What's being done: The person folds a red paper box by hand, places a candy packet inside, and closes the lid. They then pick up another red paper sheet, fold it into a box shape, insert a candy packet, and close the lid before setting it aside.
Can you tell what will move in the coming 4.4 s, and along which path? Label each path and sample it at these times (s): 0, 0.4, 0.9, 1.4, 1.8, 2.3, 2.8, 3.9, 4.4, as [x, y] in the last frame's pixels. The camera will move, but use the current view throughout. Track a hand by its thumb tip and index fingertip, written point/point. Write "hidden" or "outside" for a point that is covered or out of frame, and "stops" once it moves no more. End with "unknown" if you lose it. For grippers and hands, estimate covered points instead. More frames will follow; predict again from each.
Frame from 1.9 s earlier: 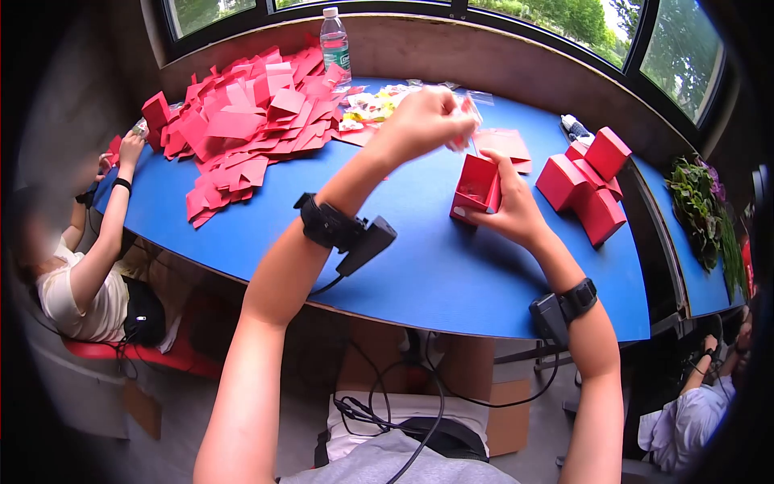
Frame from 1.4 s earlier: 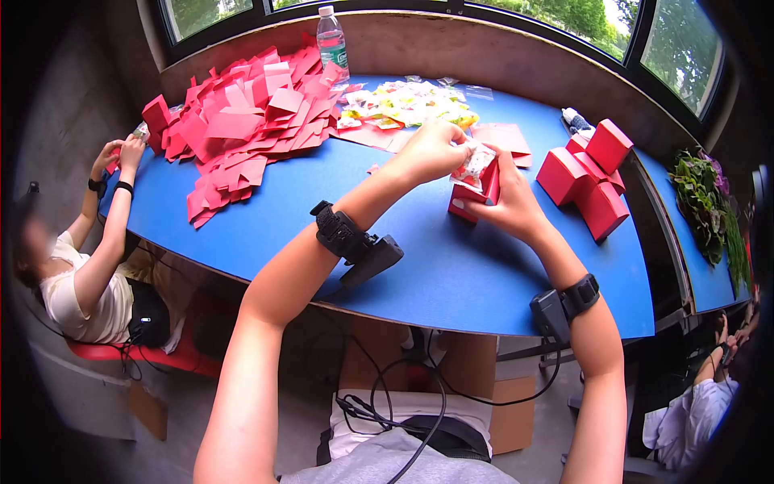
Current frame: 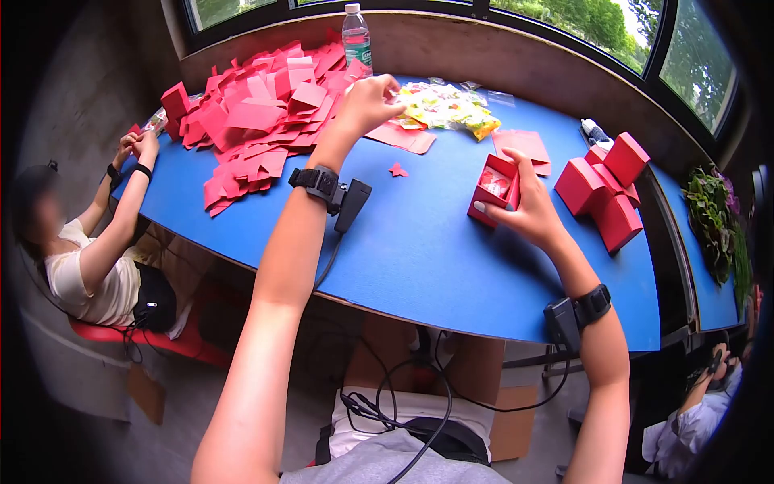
red paper box: [495, 191] [495, 198] [495, 192] [493, 192] [492, 193] [493, 198] [493, 185] [478, 192] [481, 192]
clear candy packet: [393, 97] [434, 129] [495, 184] [493, 185] [492, 186] hidden hidden hidden hidden
yellow candy packet: hidden hidden hidden [381, 115] [415, 89] hidden hidden hidden hidden
left hand: [405, 107]/[397, 93] [502, 180]/[493, 167] [412, 107]/[415, 95] [379, 123]/[376, 112] [412, 101]/[408, 80] [493, 193]/[493, 186] [498, 142]/[494, 128] [476, 180]/[497, 153] [479, 186]/[483, 179]
right hand: [483, 209]/[507, 150] [483, 207]/[506, 150] [483, 207]/[505, 149] [480, 214]/[502, 148] [482, 215]/[503, 149] [488, 223]/[517, 138] [497, 189]/[528, 136] [479, 206]/[489, 164] [484, 212]/[497, 152]

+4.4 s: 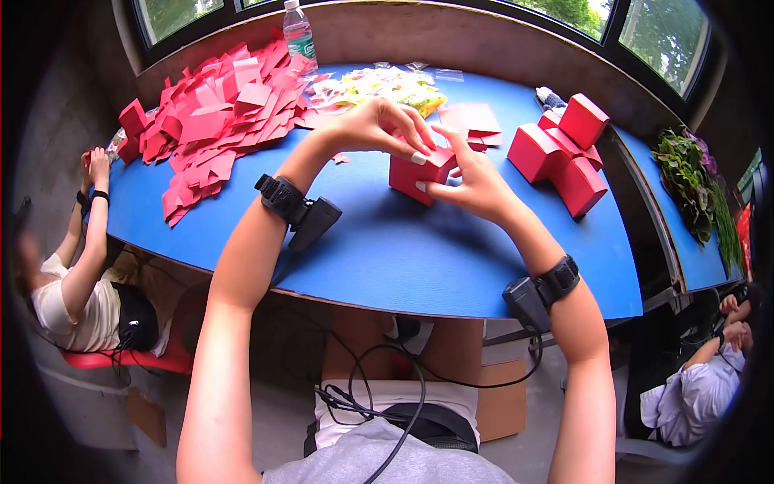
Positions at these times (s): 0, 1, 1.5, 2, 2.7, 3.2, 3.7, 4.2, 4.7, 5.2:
red paper box: [420, 168] [569, 102] [574, 123] [577, 130] [585, 133] [583, 135] [586, 134] [585, 131] [569, 126] [570, 125]
left hand: [415, 162]/[419, 154] [411, 121]/[409, 113] [411, 124]/[411, 117] [411, 133]/[416, 127] [409, 138]/[417, 131] stops
right hand: [425, 188]/[435, 126] [568, 101]/[589, 90] [576, 122]/[596, 115] [579, 131]/[597, 122] [591, 136]/[604, 121] [590, 138]/[602, 125] [597, 134]/[608, 117] [589, 134]/[603, 122] [575, 130]/[594, 120] [574, 113]/[595, 101]

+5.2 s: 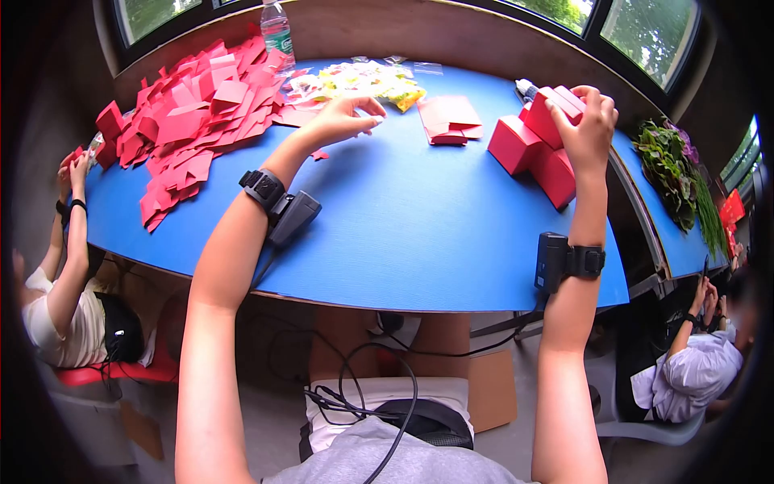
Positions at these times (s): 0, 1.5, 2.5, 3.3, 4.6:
red paper box blank: [450, 120] [423, 105] [389, 116] [418, 120] [406, 116]
left hand: [378, 125]/[383, 118] [404, 120]/[388, 31] [365, 77]/[396, 87] [387, 105]/[368, 86] [410, 120]/[407, 99]
right hand: [556, 105]/[577, 93] [452, 85]/[451, 92] [395, 182]/[407, 92] [413, 137]/[432, 86] [444, 103]/[417, 106]

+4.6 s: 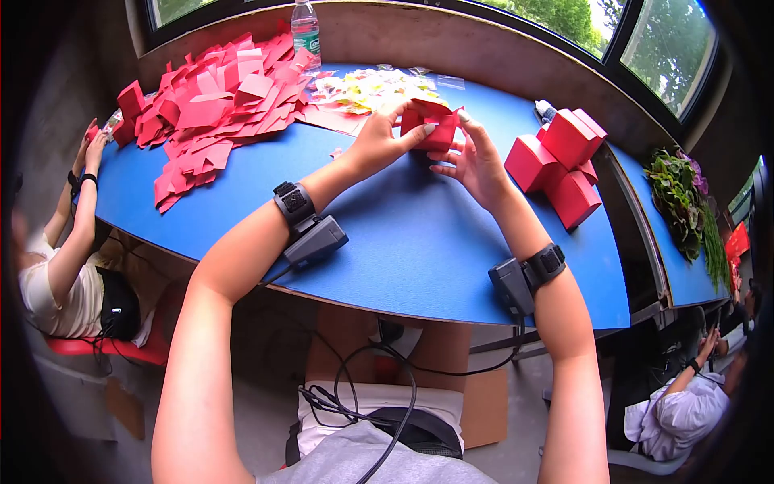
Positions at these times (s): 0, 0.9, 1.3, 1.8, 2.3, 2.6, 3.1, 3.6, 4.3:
left hand: [433, 129]/[431, 109] [424, 105]/[418, 98] [440, 122]/[441, 108] [436, 131]/[430, 106] [430, 124]/[422, 102] [432, 125]/[424, 103] [430, 125]/[425, 110] [425, 112]/[428, 103] [429, 116]/[422, 106]
right hand: [467, 116]/[440, 117] [421, 150]/[448, 90] [431, 150]/[443, 106] [431, 148]/[442, 105] [436, 150]/[445, 105] [436, 152]/[445, 107] [435, 153]/[445, 108] [434, 153]/[445, 105] [433, 150]/[448, 102]

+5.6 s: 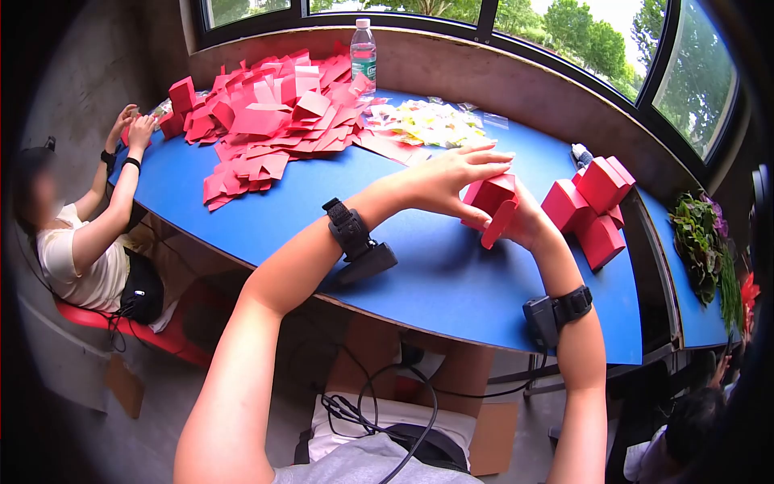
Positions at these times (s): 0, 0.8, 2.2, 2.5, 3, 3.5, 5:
red paper box blank: [491, 206] [475, 177] [482, 194] [478, 197] [475, 197] [475, 198] [465, 196]
clear packet with green candy: hidden hidden hidden hidden [397, 135] [475, 265] hidden
left hand: [480, 222]/[511, 163] [481, 215]/[480, 159] [474, 235]/[485, 152] [450, 168]/[458, 137] [393, 142]/[398, 141] [468, 176]/[474, 173] [463, 192]/[452, 165]
right hand: [507, 167]/[476, 178] [526, 149]/[509, 167] [467, 217]/[477, 171] [466, 213]/[479, 177] [458, 219]/[477, 174] [457, 219]/[475, 174] [449, 220]/[467, 173]

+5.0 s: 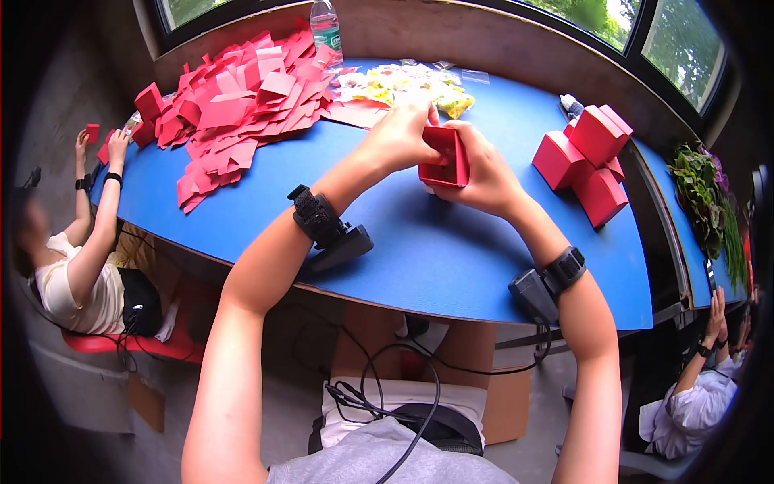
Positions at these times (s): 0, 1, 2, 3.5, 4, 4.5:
clear packet with pale candy: hidden [433, 135] [442, 167] hidden hidden hidden
white candy packet: hidden hidden [409, 87] [441, 163] stops
left hand: [441, 154]/[426, 126] [425, 142]/[449, 135] [409, 99]/[412, 78] [426, 95]/[430, 82] [422, 105]/[418, 95] [427, 123]/[440, 106]

